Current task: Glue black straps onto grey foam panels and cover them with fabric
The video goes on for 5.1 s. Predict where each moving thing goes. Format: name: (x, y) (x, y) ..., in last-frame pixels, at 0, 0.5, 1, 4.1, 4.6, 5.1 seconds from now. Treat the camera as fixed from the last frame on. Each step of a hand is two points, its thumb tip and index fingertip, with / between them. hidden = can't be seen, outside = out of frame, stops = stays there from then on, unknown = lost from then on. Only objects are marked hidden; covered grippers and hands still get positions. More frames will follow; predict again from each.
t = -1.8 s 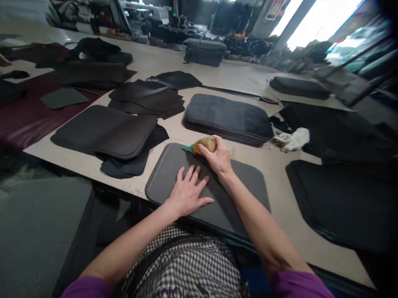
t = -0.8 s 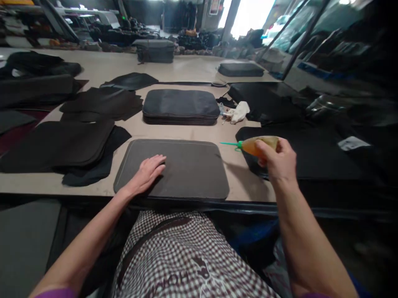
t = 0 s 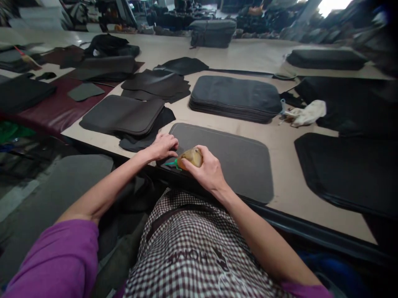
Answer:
glue squeeze bottle with green nozzle: (190, 158) (257, 181) (373, 234) (344, 212) stops
black strap: hidden hidden hidden hidden (168, 113) (157, 79)
left hand: (176, 154)/(175, 149) (176, 154)/(174, 147) (191, 150)/(186, 146) (165, 123)/(166, 126) (165, 124)/(162, 128) (150, 76)/(148, 81)
right hand: (184, 160)/(192, 151) (260, 181)/(265, 173) (390, 230)/(394, 227) unknown

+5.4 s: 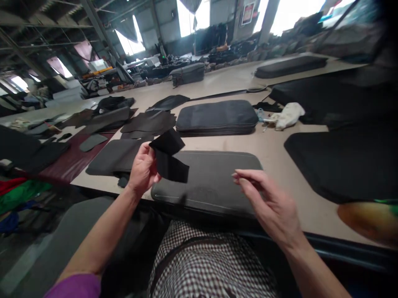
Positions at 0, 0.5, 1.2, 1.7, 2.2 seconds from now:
black strap: (168, 155) (255, 224) (235, 195) (237, 184) (235, 182)
left hand: (155, 149)/(154, 148) (230, 221)/(231, 228) (226, 163)/(222, 170) (227, 151)/(224, 153) (228, 152)/(224, 153)
right hand: (244, 185)/(236, 175) (250, 203)/(235, 204) (240, 218)/(233, 217) (245, 201)/(243, 197) (241, 201)/(238, 198)

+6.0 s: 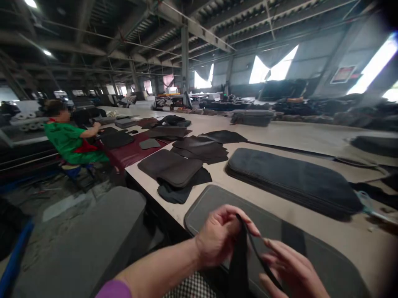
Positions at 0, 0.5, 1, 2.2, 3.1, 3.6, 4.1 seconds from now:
black strap: (241, 248) (249, 248) (256, 258) (224, 219) stops
left hand: (243, 221)/(246, 222) (247, 250)/(251, 250) (223, 235)/(233, 241) (234, 193)/(230, 194) (233, 194)/(231, 194) (233, 192)/(233, 195) (233, 202)/(233, 198)

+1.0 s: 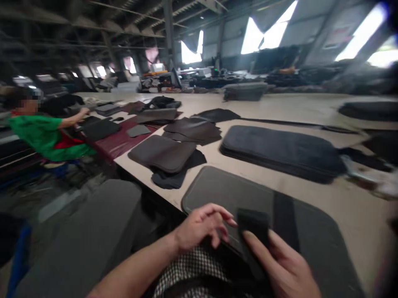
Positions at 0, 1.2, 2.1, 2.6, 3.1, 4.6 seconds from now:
black strap: (254, 233) (220, 197) (221, 199) (219, 197) stops
left hand: (221, 218)/(231, 221) (229, 171)/(225, 172) (228, 173)/(226, 172) (228, 171)/(228, 173) (228, 180)/(228, 176) (227, 171)/(225, 171)
right hand: (246, 241)/(234, 230) (223, 214)/(220, 212) (220, 214)/(219, 214) (214, 213)/(213, 214) (213, 220)/(212, 224) (213, 224)/(210, 219)

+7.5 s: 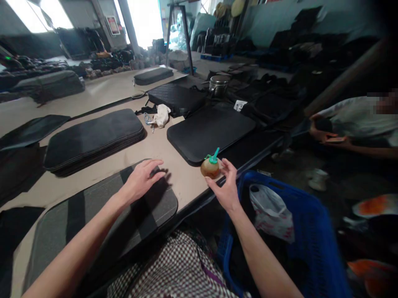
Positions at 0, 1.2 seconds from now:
glue squeeze bottle with green nozzle: (211, 167) (242, 148)
right hand: (208, 178)/(223, 161) (241, 154)/(256, 142)

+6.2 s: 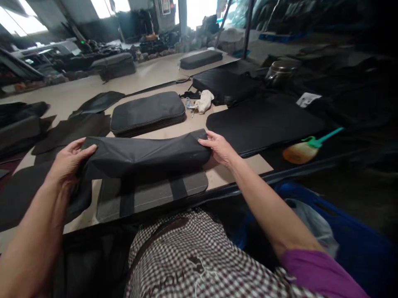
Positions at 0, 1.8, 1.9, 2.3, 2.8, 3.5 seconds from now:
black printed lining fabric sheet: (147, 155) (147, 178) (147, 178) (151, 177) stops
right hand: (199, 141)/(199, 134) (199, 169)/(198, 158) (199, 169)/(198, 158) (198, 170)/(199, 157) (197, 176)/(191, 173) (197, 176)/(191, 173)

